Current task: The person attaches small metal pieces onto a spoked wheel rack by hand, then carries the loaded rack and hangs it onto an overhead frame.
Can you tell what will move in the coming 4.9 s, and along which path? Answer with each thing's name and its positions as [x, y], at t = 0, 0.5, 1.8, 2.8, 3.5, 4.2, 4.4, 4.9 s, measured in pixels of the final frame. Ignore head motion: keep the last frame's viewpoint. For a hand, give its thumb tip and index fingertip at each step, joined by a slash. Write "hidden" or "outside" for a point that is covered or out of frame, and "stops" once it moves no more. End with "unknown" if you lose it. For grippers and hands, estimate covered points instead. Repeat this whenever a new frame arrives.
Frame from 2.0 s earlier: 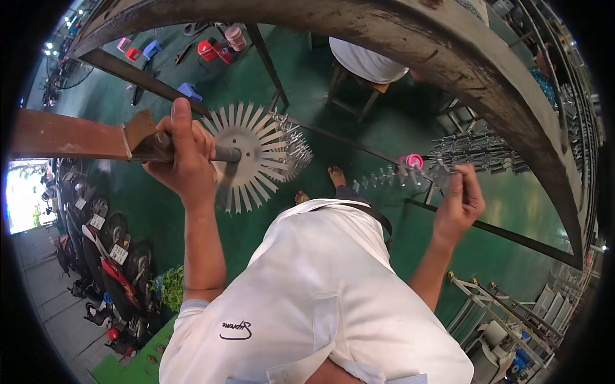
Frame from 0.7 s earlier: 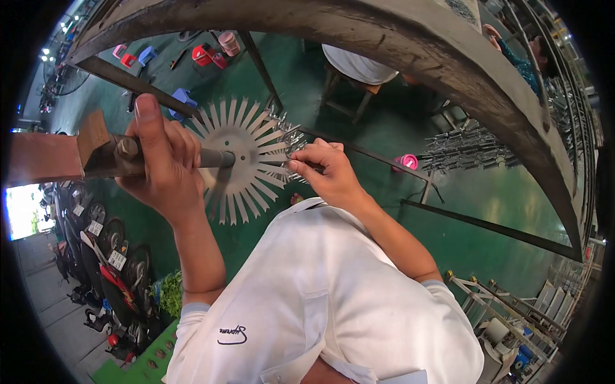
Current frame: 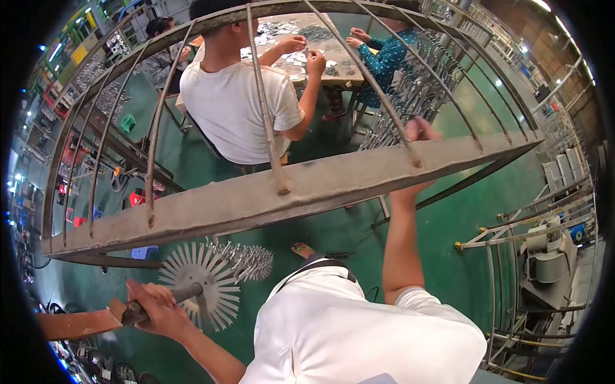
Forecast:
spoked metal wheel rack: [200, 288] [199, 288] [190, 274] [201, 295] [166, 294] [166, 303] [161, 302] [184, 279]
string of small metal plates: hidden hidden [313, 119] [303, 128] [268, 236] [220, 276] [220, 275] hidden
left hand: [128, 282]/[151, 303] [133, 282]/[155, 303] [142, 289]/[141, 289] [143, 283]/[135, 287] [126, 266]/[138, 275] [113, 273]/[124, 272] [105, 265]/[130, 285] [115, 274]/[116, 260]
right hand: [409, 127]/[417, 121] [425, 108]/[434, 107] [321, 58]/[329, 59] [328, 65]/[332, 66] [282, 199]/[280, 198] [226, 273]/[221, 270] [222, 273]/[220, 269] [238, 258]/[233, 248]

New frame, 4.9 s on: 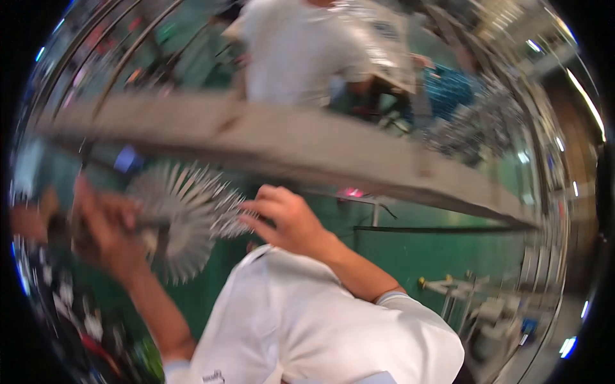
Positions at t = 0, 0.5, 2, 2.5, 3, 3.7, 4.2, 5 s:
spoked metal wheel rack: [173, 223] [173, 242] [168, 248] [153, 260] [151, 263] [145, 255] [144, 258] [189, 267]
string of small metal plates: hidden hidden [463, 187] [322, 226] [244, 248] [208, 238] [205, 241] hidden
left hand: [86, 192]/[93, 173] [90, 214]/[114, 237] [87, 218]/[116, 241] [85, 225]/[105, 256] [82, 227]/[101, 251] [86, 220]/[105, 248] [88, 222]/[107, 249] [137, 233]/[136, 248]
right hand: [247, 218]/[246, 205] [507, 146]/[517, 149] [476, 198]/[482, 193] [374, 218]/[370, 211] [255, 248]/[251, 243] [213, 245]/[212, 242] [213, 243]/[212, 236] [173, 267]/[164, 254]

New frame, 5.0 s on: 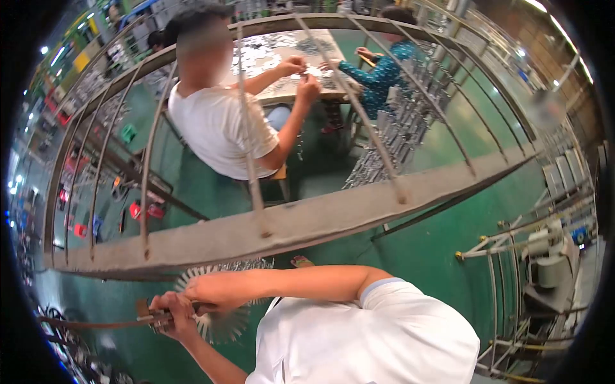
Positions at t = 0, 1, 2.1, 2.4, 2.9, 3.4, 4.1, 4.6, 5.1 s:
spoked metal wheel rack: [215, 311] [215, 300] [215, 298] [208, 302] [209, 304] [209, 299] [210, 300] [217, 292] [223, 304]
string of small metal plates: [301, 134] [301, 134] [337, 214] [346, 234] [278, 276] [252, 279] [248, 279] hidden hidden
left hand: [168, 294]/[170, 307] [167, 289]/[178, 306] [164, 292]/[174, 308] [161, 292]/[174, 306] [162, 293]/[174, 304] [159, 290]/[175, 304] [153, 297]/[174, 309] [149, 291]/[162, 306] [152, 300]/[171, 315]
right hand: [204, 316]/[194, 307] [445, 97]/[455, 98] [443, 181]/[442, 171] [382, 210]/[381, 202] [286, 273]/[284, 270] [249, 279]/[248, 277] [252, 284]/[250, 282] [313, 214]/[316, 206] [430, 106]/[439, 103]

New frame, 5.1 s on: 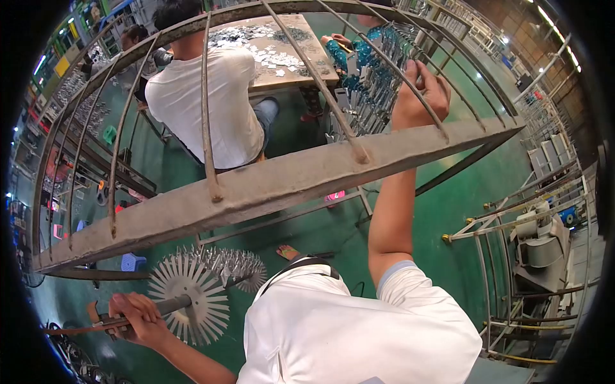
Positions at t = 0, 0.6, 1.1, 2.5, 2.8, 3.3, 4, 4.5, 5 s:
spoked metal wheel rack: [189, 300] [188, 300] [182, 298] [170, 303] [170, 304] [187, 302] stops
string of small metal plates: hidden [397, 120] [327, 209] [220, 277] [217, 276] hidden hidden hidden hidden
string of small metal plates: hidden hidden hidden hidden hidden hidden hidden [417, 122] [341, 219]
right hand: [410, 66]/[420, 64] [421, 83]/[424, 82] [379, 173]/[377, 167] [224, 281]/[223, 278] [223, 283]/[221, 278] [352, 137]/[367, 123] [426, 60]/[433, 64] [436, 102]/[436, 102] [421, 163]/[422, 155]

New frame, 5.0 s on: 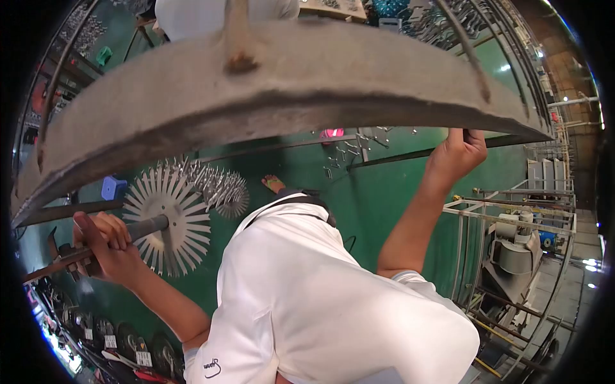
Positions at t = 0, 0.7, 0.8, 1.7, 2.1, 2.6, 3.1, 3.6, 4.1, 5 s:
spoked metal wheel rack: [166, 222] [147, 228] [144, 230] [144, 231] [158, 224] [164, 228] [163, 229] [163, 226] [147, 230] [143, 238]
string of small metal plates: [357, 146] [269, 175] [254, 181] [208, 205] [202, 202] hidden hidden hidden hidden hidden
string of small metal plates: hidden hidden hidden hidden hidden hidden [440, 79] [439, 83] [301, 167] [205, 210]
left hand: [78, 218]/[101, 242] [81, 227]/[98, 235] [81, 226]/[97, 235] [75, 218]/[97, 234] [74, 224]/[92, 235] [67, 216]/[92, 243] [71, 217]/[97, 244] [77, 212]/[101, 238] [83, 219]/[84, 219] [72, 230]/[84, 226]
right hand: [456, 112]/[457, 105] [299, 165]/[296, 156] [276, 172]/[273, 164] [213, 210]/[212, 205] [219, 202]/[216, 193] [475, 35]/[484, 37] [494, 36]/[494, 37] [457, 75]/[462, 77] [336, 147]/[332, 140] [211, 214]/[208, 210]

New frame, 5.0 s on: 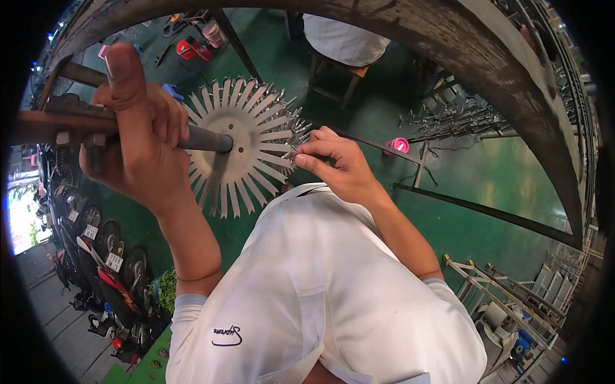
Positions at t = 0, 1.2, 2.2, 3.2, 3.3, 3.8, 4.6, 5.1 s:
spoked metal wheel rack: [232, 144] [255, 157] [247, 149] [218, 150] [218, 151] [215, 153] [209, 148] [204, 146]
string of small metal plates: hidden [547, 139] hidden [310, 162] [307, 162] [301, 171] [286, 161] [265, 157]
left hand: [121, 79]/[146, 80] [128, 65]/[150, 126] [139, 69]/[153, 112] [128, 62]/[153, 114] [130, 55]/[153, 111] [129, 48]/[147, 111] [125, 52]/[146, 112] [132, 53]/[148, 115]
right hand: [299, 162]/[296, 156] [586, 122]/[588, 128] [544, 175]/[543, 172] [337, 165]/[334, 161] [329, 165]/[326, 160] [320, 173]/[317, 170] [292, 165]/[290, 161] [297, 164]/[297, 153]

